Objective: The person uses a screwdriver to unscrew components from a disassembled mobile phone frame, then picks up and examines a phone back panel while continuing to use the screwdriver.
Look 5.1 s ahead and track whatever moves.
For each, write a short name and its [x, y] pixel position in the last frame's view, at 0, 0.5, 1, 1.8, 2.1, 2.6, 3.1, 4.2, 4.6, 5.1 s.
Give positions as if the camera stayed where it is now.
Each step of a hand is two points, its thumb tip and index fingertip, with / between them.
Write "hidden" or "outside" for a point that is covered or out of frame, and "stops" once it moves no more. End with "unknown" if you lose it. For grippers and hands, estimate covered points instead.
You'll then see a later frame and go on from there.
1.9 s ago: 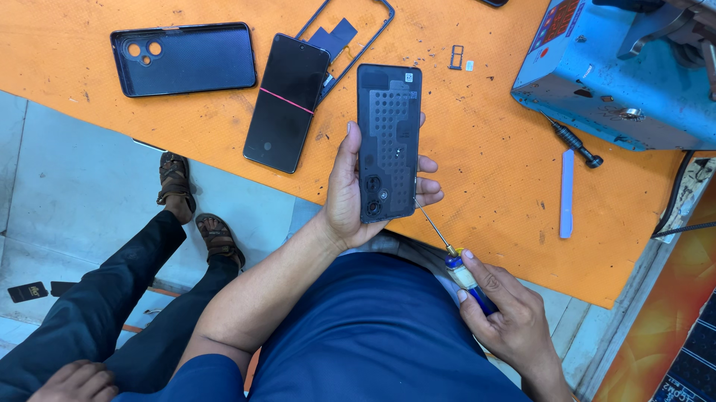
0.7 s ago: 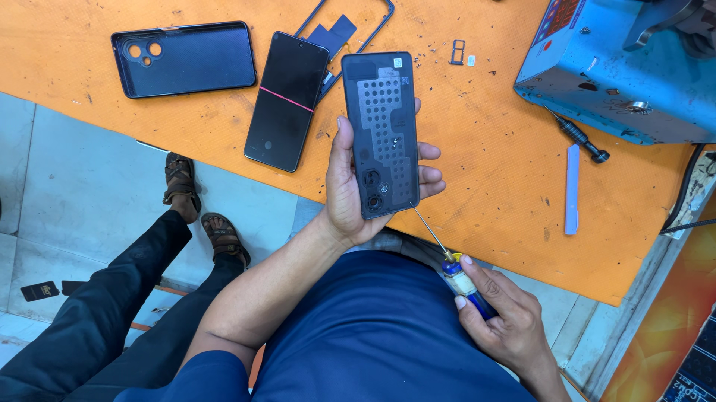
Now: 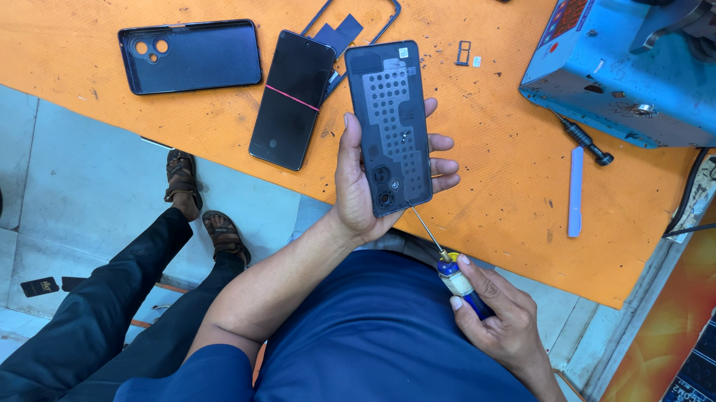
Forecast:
dark phone back panel: [389, 127] [393, 127] [389, 125] [386, 125] [387, 127] [389, 126] [393, 131] [437, 164] stops
blue and yellow needle-tipped screwdriver tool: [458, 281] [456, 282] [455, 285] [452, 289] [449, 292] [446, 293] [446, 291] [494, 273] [502, 304] [635, 298]
left hand: [339, 118]/[430, 103] [341, 120]/[432, 107] [337, 124]/[428, 103] [335, 127]/[424, 102] [335, 128]/[424, 103] [336, 129]/[426, 102] [340, 133]/[430, 106] [424, 166]/[421, 141] [433, 278]/[420, 262] [365, 228]/[371, 222]
right hand: [455, 298]/[462, 255] [452, 299]/[460, 257] [453, 300]/[459, 259] [449, 305]/[455, 263] [447, 307]/[452, 266] [445, 308]/[450, 268] [444, 307]/[450, 266] [487, 290]/[501, 248] [513, 326]/[495, 278] [611, 320]/[625, 278]

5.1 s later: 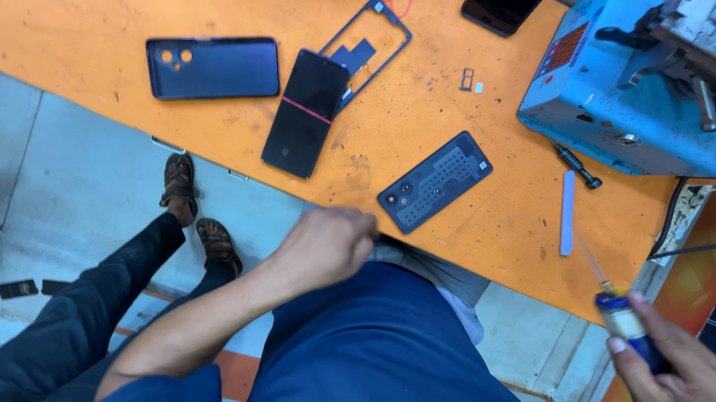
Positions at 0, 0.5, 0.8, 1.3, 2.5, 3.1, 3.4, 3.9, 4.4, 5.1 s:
dark phone back panel: [434, 182] [439, 183] [458, 199] [422, 283] [404, 252] [402, 253] [403, 254] [403, 253] [401, 250] [401, 245]
blue and yellow needle-tipped screwdriver tool: [622, 322] [540, 290] [545, 288] [530, 297] [486, 286] [485, 280] [486, 282] [485, 286] [487, 291] [485, 297]
left hand: [365, 242]/[371, 237] [414, 234]/[404, 171] [417, 225]/[415, 204] [397, 208]/[409, 205] [362, 175]/[443, 193] [362, 174]/[440, 195] [363, 176]/[440, 196] [362, 176]/[437, 194] [358, 171]/[436, 188] [355, 165]/[437, 181]
right hand: [600, 343]/[612, 302] [533, 307]/[550, 267] [534, 304]/[558, 265] [523, 314]/[546, 274] [483, 301]/[500, 262] [483, 299]/[489, 259] [485, 303]/[490, 259] [485, 306]/[489, 262] [485, 311]/[488, 267] [484, 314]/[487, 273]

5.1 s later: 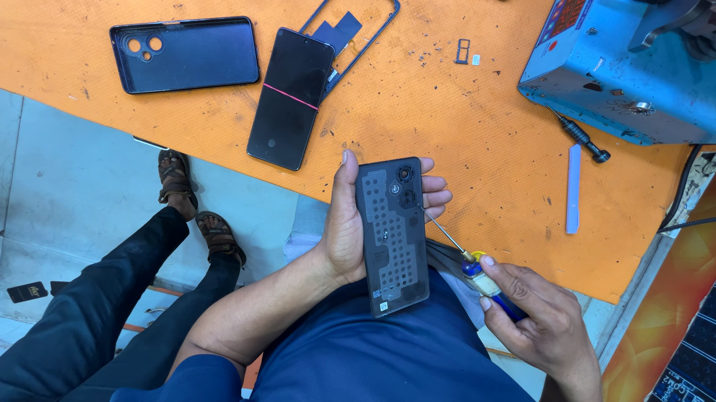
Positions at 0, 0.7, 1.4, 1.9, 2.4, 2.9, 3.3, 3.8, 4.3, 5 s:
dark phone back panel: [394, 237] [380, 221] [378, 223] [377, 221] [371, 217] [364, 210] [363, 207] [359, 202] [380, 202] [383, 205]
blue and yellow needle-tipped screwdriver tool: [484, 283] [479, 293] [480, 294] [481, 299] [479, 301] [476, 306] [478, 309] [477, 311] [446, 282] [460, 267]
left hand: [340, 153]/[430, 165] [319, 138]/[411, 143] [326, 133]/[414, 148] [325, 133]/[412, 147] [316, 128]/[406, 141] [303, 123]/[396, 132] [299, 121]/[396, 129] [293, 118]/[389, 123] [304, 135]/[404, 126] [309, 140]/[409, 131]
right hand: [484, 300]/[486, 259] [481, 313]/[480, 270] [483, 313]/[480, 270] [484, 318]/[478, 275] [483, 323]/[477, 278] [483, 328]/[475, 283] [484, 329]/[477, 284] [486, 332]/[476, 287] [447, 302]/[452, 258] [458, 287]/[468, 245]

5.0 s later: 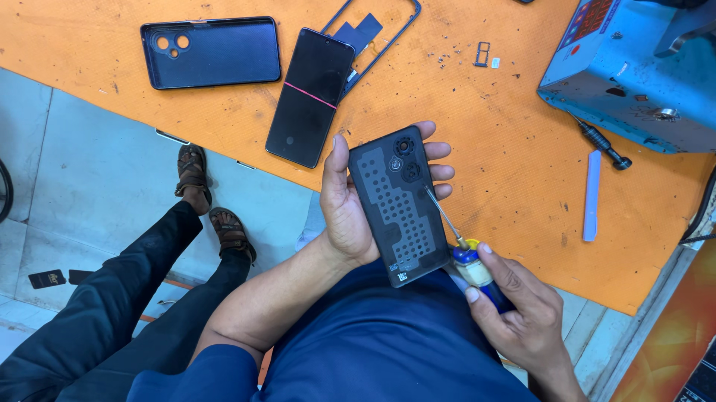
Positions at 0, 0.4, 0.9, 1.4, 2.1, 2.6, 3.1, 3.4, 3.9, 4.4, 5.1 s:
dark phone back panel: [399, 205] [404, 210] [420, 229] [422, 229] [446, 191] [454, 171] [466, 152] [468, 151] [469, 144] [467, 148] [465, 154]
blue and yellow needle-tipped screwdriver tool: [473, 270] [476, 278] [473, 261] [470, 263] [478, 251] [469, 271] [450, 278] [451, 282] [459, 285] [461, 287] [466, 286]
left hand: [329, 138]/[428, 133] [337, 141]/[435, 139] [360, 159]/[458, 163] [362, 157]/[459, 161] [409, 169]/[406, 140] [381, 156]/[401, 164] [384, 154]/[417, 140] [385, 154]/[418, 140] [381, 148]/[416, 134] [382, 148]/[417, 135] [386, 141]/[425, 131]
right hand: [471, 291]/[483, 249] [472, 294]/[480, 252] [467, 278]/[485, 233] [465, 281]/[479, 238] [474, 274]/[492, 229] [469, 283]/[481, 238] [449, 295]/[452, 253] [452, 297]/[453, 257] [458, 300]/[460, 261] [462, 301]/[461, 262] [468, 301]/[466, 263]

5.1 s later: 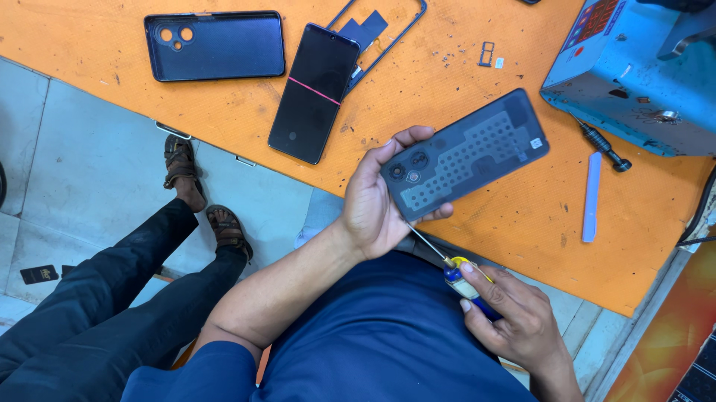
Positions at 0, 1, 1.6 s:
dark phone back panel: [465, 156] [534, 270] [534, 270]
blue and yellow needle-tipped screwdriver tool: [464, 287] [469, 353] [433, 255]
left hand: [389, 141]/[428, 132] [466, 369]/[487, 357] [434, 292]/[448, 260]
right hand: [466, 302]/[466, 264] [528, 313]/[530, 297] [590, 248]/[608, 231]

